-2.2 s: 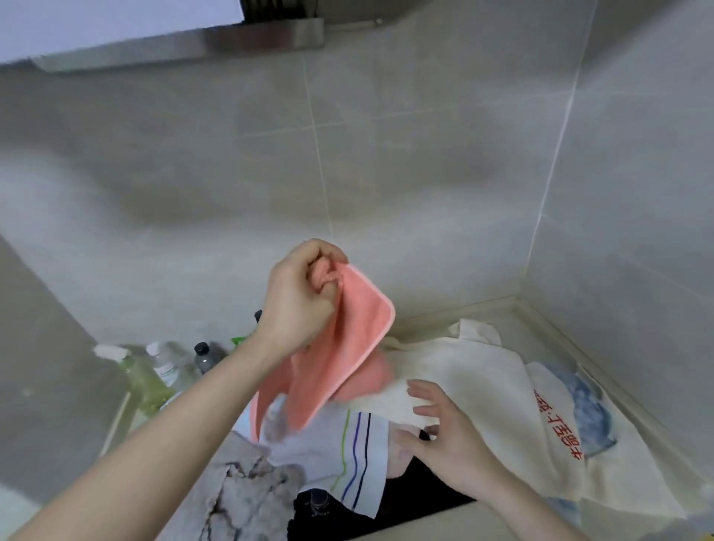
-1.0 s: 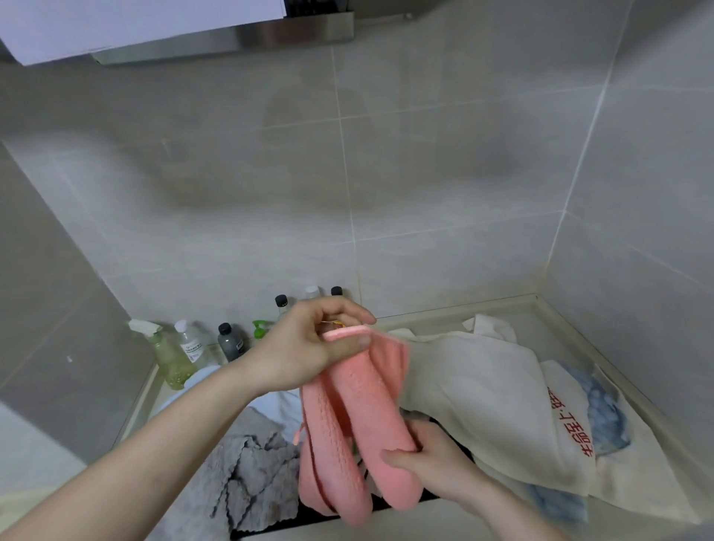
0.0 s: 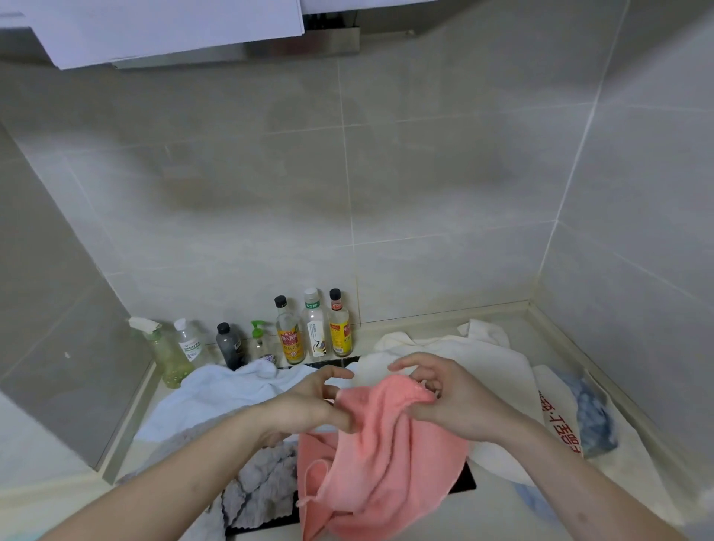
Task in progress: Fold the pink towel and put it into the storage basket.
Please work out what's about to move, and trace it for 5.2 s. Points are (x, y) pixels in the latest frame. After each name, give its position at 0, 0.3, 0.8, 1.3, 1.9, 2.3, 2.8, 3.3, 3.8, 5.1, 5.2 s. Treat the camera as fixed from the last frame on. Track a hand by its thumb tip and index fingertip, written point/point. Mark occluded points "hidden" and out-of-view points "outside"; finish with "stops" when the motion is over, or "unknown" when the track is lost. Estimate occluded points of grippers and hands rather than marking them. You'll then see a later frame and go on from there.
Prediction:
pink towel: (382, 457) (389, 451) (360, 379) (377, 238) (398, 341) (397, 427) (381, 271) (404, 247) (407, 421) outside outside
left hand: (352, 433)/(355, 380) (360, 428)/(338, 411) (328, 301)/(306, 305) (295, 135)/(287, 125) (317, 326)/(320, 303) (312, 396)/(307, 398) (297, 187)/(291, 186) (308, 196)/(294, 192) (315, 418)/(301, 419) outside outside
right hand: (409, 412)/(391, 373) (399, 400)/(380, 349) (440, 319)/(446, 332) (483, 119)/(467, 114) (524, 290)/(518, 286) (471, 368)/(461, 376) (476, 169)/(469, 192) (563, 144)/(562, 186) (490, 389)/(491, 412) outside outside

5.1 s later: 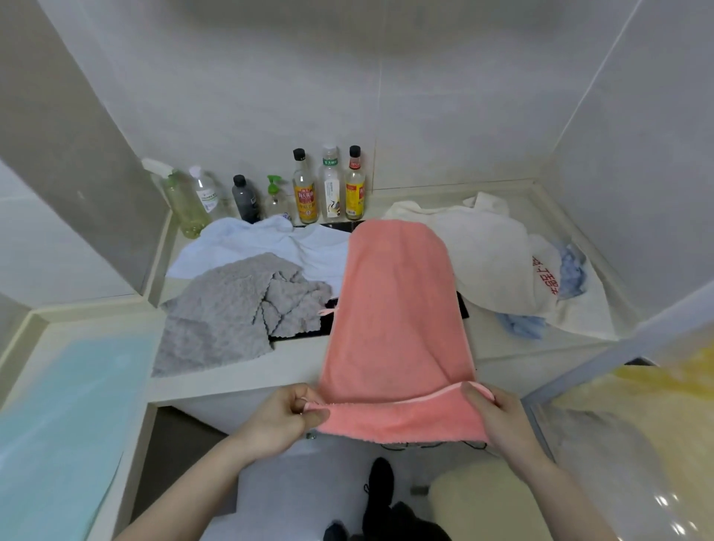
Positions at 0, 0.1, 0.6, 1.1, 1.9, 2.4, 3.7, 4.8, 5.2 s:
pink towel: (399, 340) (400, 349) (404, 311) (404, 283) (404, 271) (403, 269) (403, 280) (411, 303) (414, 268)
left hand: (322, 414)/(319, 414) (323, 423)/(319, 423) (331, 338)/(332, 335) (346, 241)/(354, 238) (355, 216)/(363, 208) (359, 216)/(359, 209) (362, 286)/(344, 301) (355, 325)/(342, 332) (352, 281)/(357, 282)
right hand: (465, 386)/(466, 404) (470, 399)/(471, 416) (475, 333)/(466, 332) (467, 250)/(466, 260) (455, 227)/(452, 231) (452, 221)/(449, 224) (446, 302)/(455, 304) (466, 349)/(471, 352) (478, 272)/(472, 276)

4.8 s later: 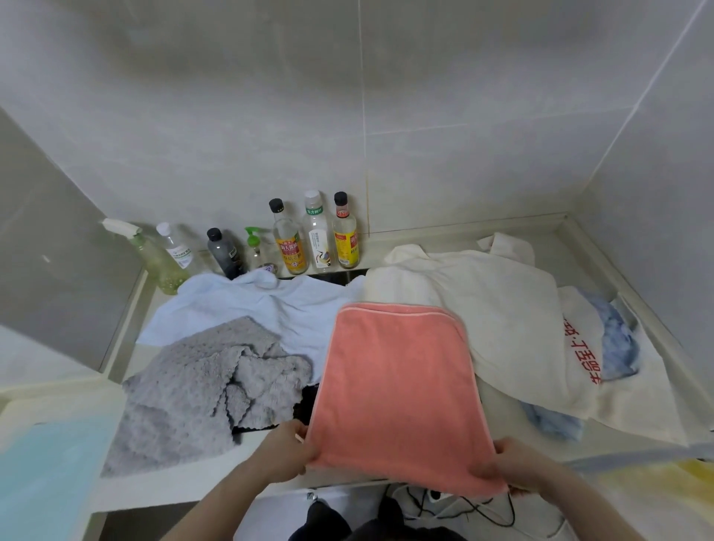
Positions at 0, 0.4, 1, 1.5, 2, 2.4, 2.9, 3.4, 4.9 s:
pink towel: (402, 399) (402, 360) (402, 347) (400, 350) (411, 342) (409, 346) (379, 352) (383, 347) (383, 335)
left hand: (326, 435)/(312, 441) (321, 379)/(329, 379) (340, 313)/(341, 316) (343, 323)/(315, 319) (354, 323)/(349, 326) (357, 342)/(352, 335) (350, 330)/(356, 333) (363, 341)/(352, 337) (358, 321)/(354, 310)
right hand: (473, 470)/(480, 467) (486, 366)/(480, 367) (466, 325)/(466, 331) (454, 335)/(466, 335) (467, 318)/(472, 322) (446, 302)/(442, 302) (369, 318)/(362, 314) (384, 370)/(381, 357) (405, 318)/(405, 307)

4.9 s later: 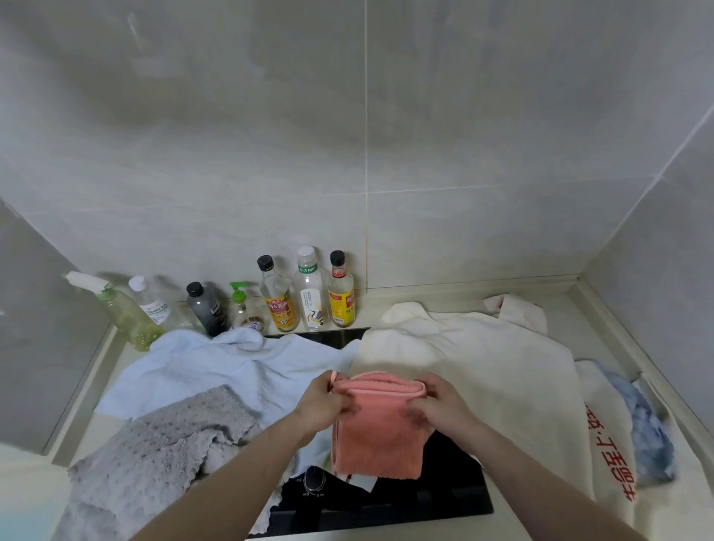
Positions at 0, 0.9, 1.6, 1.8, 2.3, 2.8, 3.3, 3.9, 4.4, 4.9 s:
pink towel: (379, 426) (383, 453) (382, 454) (382, 465) (361, 494) outside hidden hidden hidden hidden
left hand: (351, 407)/(347, 391) (338, 473)/(368, 459) (356, 462)/(339, 445) (360, 475)/(339, 440) (329, 480)/(319, 463) outside unknown
right hand: (406, 407)/(406, 390) (430, 461)/(424, 461) (405, 467)/(408, 422) (404, 474)/(412, 442) (389, 475)/(392, 450) outside/(235, 539) outside unknown

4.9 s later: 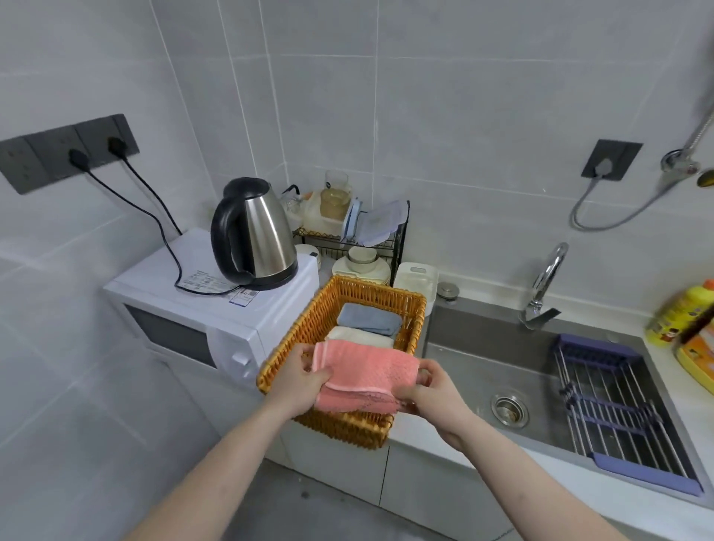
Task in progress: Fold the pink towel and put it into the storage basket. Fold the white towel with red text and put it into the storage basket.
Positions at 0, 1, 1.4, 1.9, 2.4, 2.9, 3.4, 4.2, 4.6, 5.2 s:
pink towel: (364, 376) (349, 357) (352, 348) (348, 349) (338, 346) (319, 330) hidden hidden hidden hidden
left hand: (332, 365)/(321, 347) (324, 358)/(324, 343) (338, 349)/(336, 327) (342, 370)/(351, 357) (329, 365)/(343, 351) (380, 355)/(400, 348) outside unknown
right hand: (395, 397)/(405, 370) (369, 368)/(377, 367) (368, 373)/(392, 350) (361, 386)/(359, 372) (351, 382)/(353, 369) (406, 392)/(411, 373) outside unknown

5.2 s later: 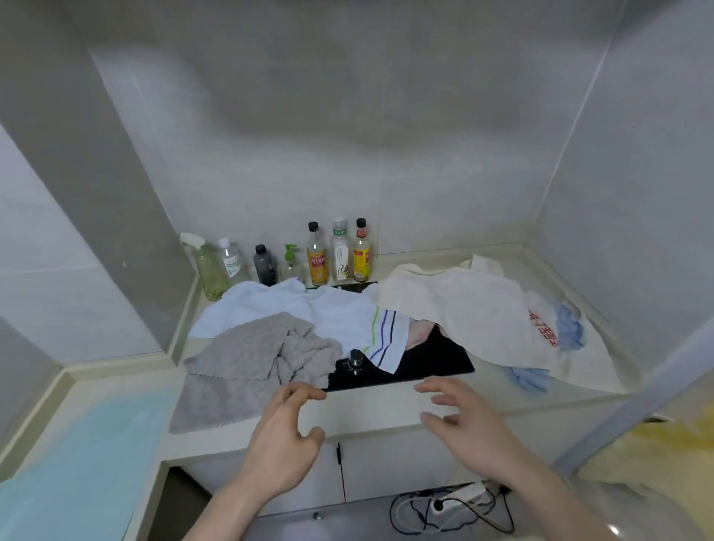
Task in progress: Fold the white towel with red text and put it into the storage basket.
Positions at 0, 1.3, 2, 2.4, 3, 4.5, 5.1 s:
white towel with red printed band: (463, 307) (465, 301) (467, 286) (468, 303) (461, 272) (451, 214) (425, 209)
left hand: (317, 427)/(327, 397) (372, 341)/(382, 323) (407, 328)/(416, 312) (399, 340)/(406, 324) (412, 328)/(421, 314) (467, 123)/(468, 133) (443, 108)/(447, 113)
right hand: (423, 413)/(415, 390) (506, 356)/(526, 353) (535, 327)/(534, 318) (523, 378)/(534, 373) (541, 257)/(535, 261) (476, 206)/(477, 195) (450, 171)/(444, 166)

